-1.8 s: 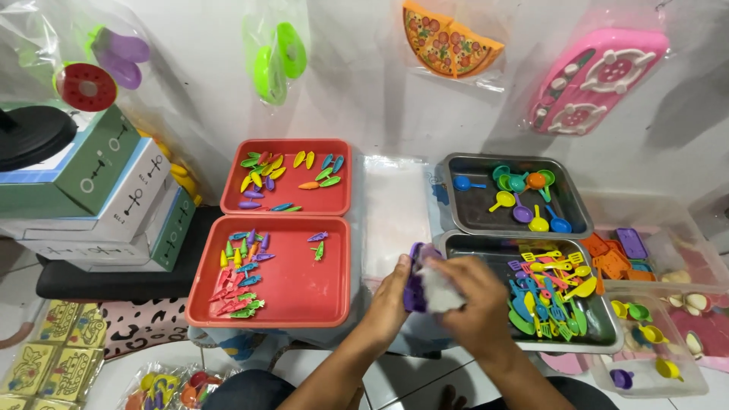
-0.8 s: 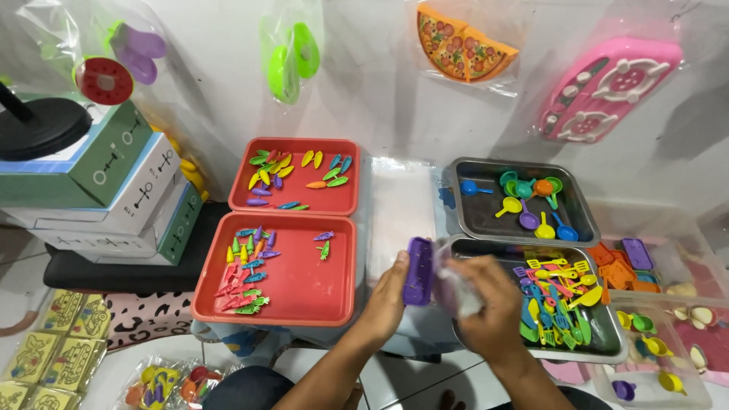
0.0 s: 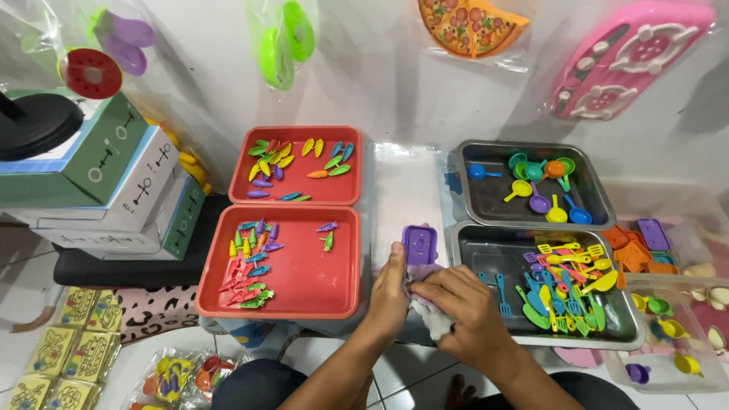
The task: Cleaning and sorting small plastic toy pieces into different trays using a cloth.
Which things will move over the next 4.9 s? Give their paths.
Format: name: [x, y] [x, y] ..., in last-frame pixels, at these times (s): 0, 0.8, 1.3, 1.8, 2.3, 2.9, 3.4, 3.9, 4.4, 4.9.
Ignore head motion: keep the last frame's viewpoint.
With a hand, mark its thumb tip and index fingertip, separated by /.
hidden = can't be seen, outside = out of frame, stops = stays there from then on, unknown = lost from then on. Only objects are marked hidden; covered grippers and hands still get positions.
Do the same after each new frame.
purple toy stove: [419, 248] [411, 248] [418, 255] [421, 266] [417, 272] [427, 260] [427, 257] [417, 268] [414, 258] [424, 246]
purple cloth: [428, 298] [441, 294] [438, 281] [452, 276] [452, 275] [434, 293] [435, 294] [440, 272] [456, 275] [428, 290]
left hand: [393, 251]/[413, 250] [381, 241]/[417, 239] [396, 244]/[425, 265] [403, 250]/[416, 258] [405, 249]/[426, 281] [406, 254]/[414, 257] [404, 250]/[412, 258] [399, 249]/[410, 257] [389, 242]/[405, 253] [398, 248]/[414, 259]
right hand: [428, 315]/[410, 290] [432, 299]/[428, 274] [442, 292]/[430, 263] [449, 286]/[449, 247] [434, 284]/[443, 250] [422, 306]/[420, 278] [426, 301]/[418, 276] [436, 278]/[435, 259] [455, 279]/[451, 254] [424, 307]/[415, 276]

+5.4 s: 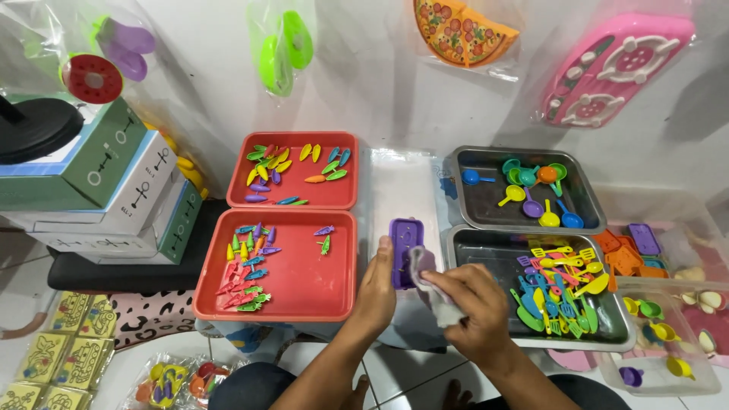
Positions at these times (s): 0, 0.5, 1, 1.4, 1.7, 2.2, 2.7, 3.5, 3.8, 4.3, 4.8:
purple toy stove: [406, 251] [418, 262] [414, 242] [390, 250] stops
purple cloth: [434, 288] [445, 289] [506, 256] [456, 294] [442, 285] [435, 289] [435, 287] [433, 282] [429, 326] [458, 319] [393, 261]
left hand: [381, 245]/[408, 254] [402, 253]/[433, 241] [427, 257]/[406, 217] [451, 272]/[443, 257] [443, 274]/[422, 231] [438, 273]/[430, 270] [440, 276]/[436, 272] [423, 257]/[427, 255] [448, 292]/[435, 277] [454, 330]/[451, 285] [390, 252]/[393, 260]
right hand: [437, 300]/[425, 275] [424, 310]/[434, 271] [525, 232]/[525, 224] [454, 276]/[454, 256] [472, 263]/[469, 247] [464, 289]/[462, 284] [463, 282]/[461, 274] [471, 266]/[472, 223] [444, 285]/[441, 282] [459, 280]/[456, 276] [506, 258]/[483, 253]

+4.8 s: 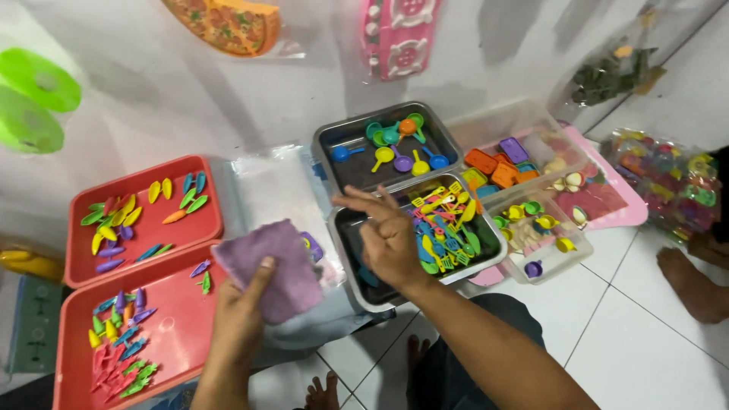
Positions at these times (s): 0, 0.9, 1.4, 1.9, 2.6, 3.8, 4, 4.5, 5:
purple cloth: [273, 271] [255, 246] [246, 233] [312, 253] [286, 257] [285, 265] [305, 260] [288, 261] [300, 257]
yellow toy cup: hidden hidden hidden [326, 238] [299, 231] [295, 256] [310, 233] [298, 252] [312, 238]
right hand: [366, 228]/[341, 234] [567, 229]/[557, 231] [516, 235]/[525, 233] [345, 248]/[347, 252] [305, 251]/[298, 219] [304, 277]/[295, 247] [320, 253]/[308, 221] [304, 269]/[296, 238] [320, 255]/[302, 224]

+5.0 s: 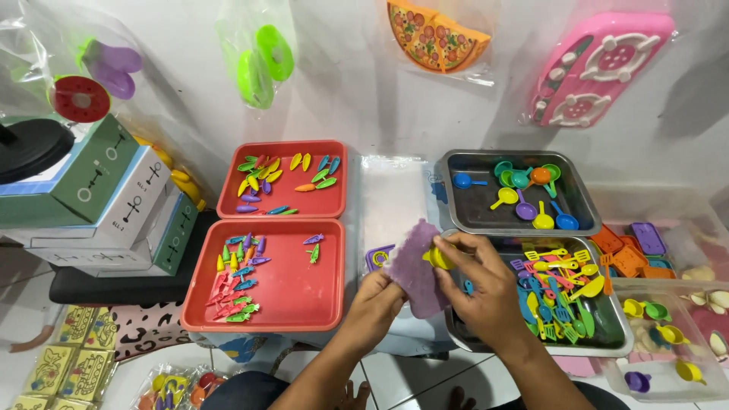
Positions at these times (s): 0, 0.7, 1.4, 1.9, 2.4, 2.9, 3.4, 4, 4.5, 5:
purple cloth: [416, 270] [411, 288] [423, 279] [423, 284] [423, 292] [410, 301] [350, 245] [267, 211] [310, 223] [354, 238]
yellow toy cup: [439, 257] [434, 272] [425, 255] [435, 268] [441, 266] [433, 250] [427, 236] [398, 232] stops
left hand: [408, 279]/[425, 278] [410, 273]/[419, 267] [408, 270]/[407, 244] [409, 268]/[416, 255] [415, 279]/[421, 261] [419, 280]/[413, 280] [330, 215]/[360, 217] [261, 202]/[265, 197] [304, 207]/[309, 205] [355, 225]/[360, 224]
right hand: [439, 276]/[435, 241] [437, 295]/[435, 273] [428, 279]/[422, 252] [432, 289]/[428, 254] [434, 285]/[434, 248] [420, 300]/[417, 265] [425, 253]/[415, 229] [447, 220]/[437, 211] [546, 228]/[537, 218] [483, 304]/[481, 275]

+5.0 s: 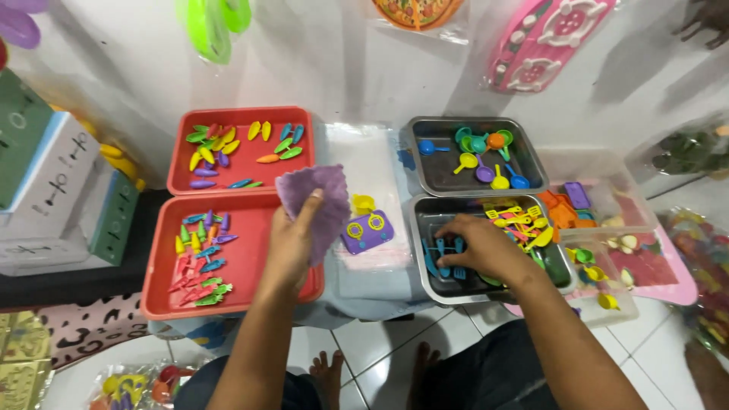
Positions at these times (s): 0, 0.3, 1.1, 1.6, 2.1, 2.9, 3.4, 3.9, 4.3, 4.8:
purple cloth: [316, 207] [334, 218] [375, 224] [390, 238] [384, 249] [398, 263] [376, 252] [391, 260] [381, 261] [377, 239]
blue toy utensil set: [443, 257] [452, 226] [431, 237] [432, 228] [435, 228] [423, 256] [406, 260] [440, 243] [434, 246] [418, 222]
left hand: [317, 194]/[321, 193] [327, 199]/[342, 208] [365, 211]/[374, 243] [385, 244]/[397, 234] [360, 245]/[376, 241] [396, 266]/[399, 244] [371, 256]/[378, 243] [391, 259]/[384, 260] [389, 246]/[389, 249] [359, 218]/[375, 235]
right hand: [443, 265]/[440, 238] [455, 224]/[456, 200] [410, 234]/[408, 223] [412, 229]/[410, 222] [417, 229]/[417, 219] [426, 233]/[423, 225] [394, 239]/[389, 236] [409, 232]/[405, 224] [404, 247]/[386, 231] [413, 234]/[410, 226]

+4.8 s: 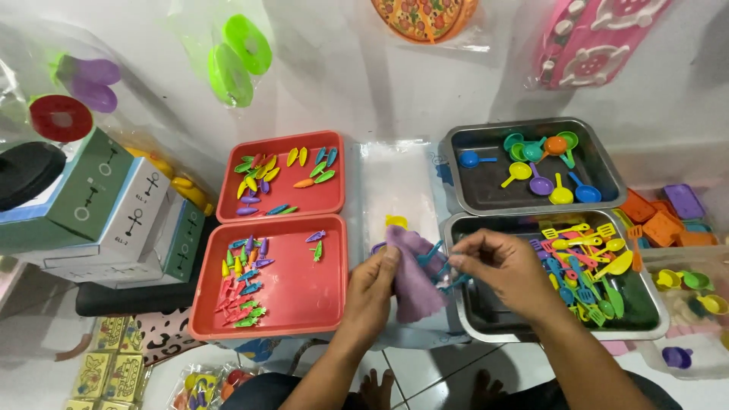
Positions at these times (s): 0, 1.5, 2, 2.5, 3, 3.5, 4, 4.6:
purple cloth: [413, 273] [421, 293] [415, 286] [414, 283] [414, 281] [424, 299] [425, 311] [434, 302]
blue toy utensil set: [442, 268] [444, 270] [438, 255] [432, 235] [430, 236] [461, 287] [456, 283] [461, 265]
left hand: [393, 253]/[413, 268] [425, 280]/[402, 296] [416, 264]/[413, 278] [411, 265]/[414, 266] [415, 267]/[420, 267] [436, 291]/[432, 292] [439, 289]/[434, 285] [429, 275]/[438, 272]
right hand: [456, 266]/[453, 257] [444, 273]/[447, 269] [452, 262]/[449, 250] [456, 260]/[453, 234] [433, 282]/[435, 269] [444, 277]/[446, 264] [450, 264]/[449, 260] [464, 248]/[462, 239]

